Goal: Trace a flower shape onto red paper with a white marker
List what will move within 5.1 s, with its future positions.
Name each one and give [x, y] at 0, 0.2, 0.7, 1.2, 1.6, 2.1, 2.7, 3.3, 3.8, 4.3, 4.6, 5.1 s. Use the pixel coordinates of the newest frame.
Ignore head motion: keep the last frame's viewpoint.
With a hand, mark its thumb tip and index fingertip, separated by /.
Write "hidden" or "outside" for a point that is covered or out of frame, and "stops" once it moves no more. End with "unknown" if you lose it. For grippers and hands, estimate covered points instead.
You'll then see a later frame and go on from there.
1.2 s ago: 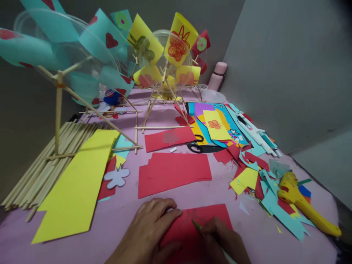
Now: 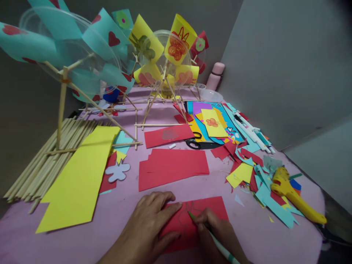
white marker with green tip: [215, 241] [215, 241] [214, 242] [213, 243] [212, 244] [212, 245] [216, 242] [215, 247] [216, 248] [220, 248] [223, 246] [224, 244]
right hand: [199, 222]/[196, 230] [198, 222]/[196, 231] [197, 223]/[195, 232] [195, 224]/[191, 234] [195, 226]/[190, 235] [192, 228]/[188, 234] [195, 225]/[194, 234] [193, 228]/[188, 235] [193, 232]/[188, 238] [194, 230]/[192, 239] [197, 228]/[200, 241] [198, 229]/[202, 239]

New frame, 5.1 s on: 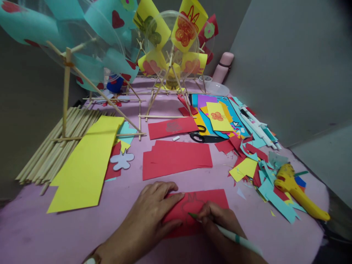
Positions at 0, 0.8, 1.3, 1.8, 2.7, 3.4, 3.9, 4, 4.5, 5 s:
right hand: [200, 217]/[203, 227] [203, 212]/[205, 219] [202, 211]/[201, 219] [198, 215]/[196, 223] [198, 217]/[197, 227] [203, 216]/[205, 226] [205, 214]/[206, 222] [204, 212]/[205, 220] [203, 211]/[203, 219] [199, 213]/[200, 222]

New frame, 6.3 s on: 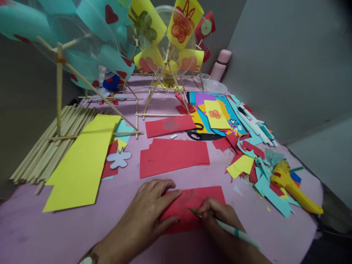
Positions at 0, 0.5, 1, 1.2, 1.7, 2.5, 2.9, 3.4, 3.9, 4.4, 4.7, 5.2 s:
white marker with green tip: [224, 227] [225, 227] [222, 234] [219, 231] [220, 231] [226, 231] [231, 232] [235, 235] [235, 238] [233, 239] [228, 236] [222, 234]
right hand: [197, 211]/[202, 222] [202, 215]/[204, 221] [207, 214]/[199, 216] [205, 212]/[197, 216] [205, 211]/[196, 213] [209, 208]/[203, 214] [212, 208]/[210, 217] [214, 212]/[215, 221] [213, 217]/[213, 226] [210, 216]/[209, 228] [208, 213]/[204, 221] [204, 214]/[196, 215]

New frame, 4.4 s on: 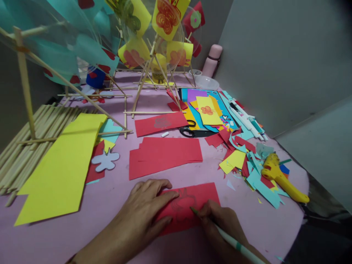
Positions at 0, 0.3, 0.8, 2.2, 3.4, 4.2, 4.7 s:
white marker with green tip: [226, 236] [221, 233] [215, 232] [224, 231] [226, 237] [216, 234] [214, 233]
right hand: [203, 215]/[202, 227] [201, 212]/[198, 220] [197, 213]/[190, 215] [205, 207]/[204, 217] [203, 215]/[202, 225] [196, 213]/[191, 217] [195, 214]/[188, 218]

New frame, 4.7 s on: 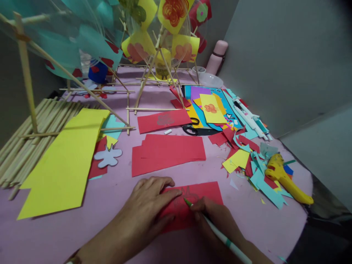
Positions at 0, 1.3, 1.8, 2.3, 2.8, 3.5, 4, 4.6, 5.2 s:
white marker with green tip: [217, 232] [221, 232] [226, 234] [221, 232] [226, 232] [228, 234] [228, 237] [223, 234] [219, 234]
right hand: [198, 212]/[190, 216] [197, 211]/[191, 221] [200, 215]/[199, 224] [201, 212]/[194, 216] [204, 207]/[202, 217] [207, 212]/[205, 220] [205, 218]/[202, 226] [201, 212]/[196, 218] [199, 214]/[190, 217]

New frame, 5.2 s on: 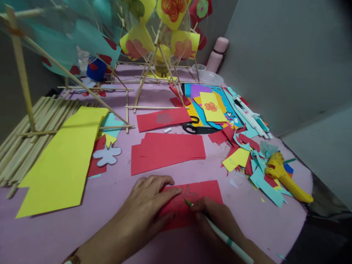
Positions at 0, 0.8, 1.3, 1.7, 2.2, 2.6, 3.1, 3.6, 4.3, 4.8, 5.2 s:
white marker with green tip: [218, 232] [221, 232] [224, 233] [224, 233] [222, 231] [226, 232] [226, 234] [224, 233] [223, 233] [229, 233] [225, 232]
right hand: [198, 213]/[189, 216] [201, 213]/[191, 218] [202, 213]/[198, 220] [202, 211]/[197, 218] [202, 209]/[195, 215] [204, 207]/[201, 217] [204, 212]/[201, 220] [202, 213]/[198, 220] [202, 212]/[195, 217] [206, 213]/[201, 219] [202, 212]/[199, 220]

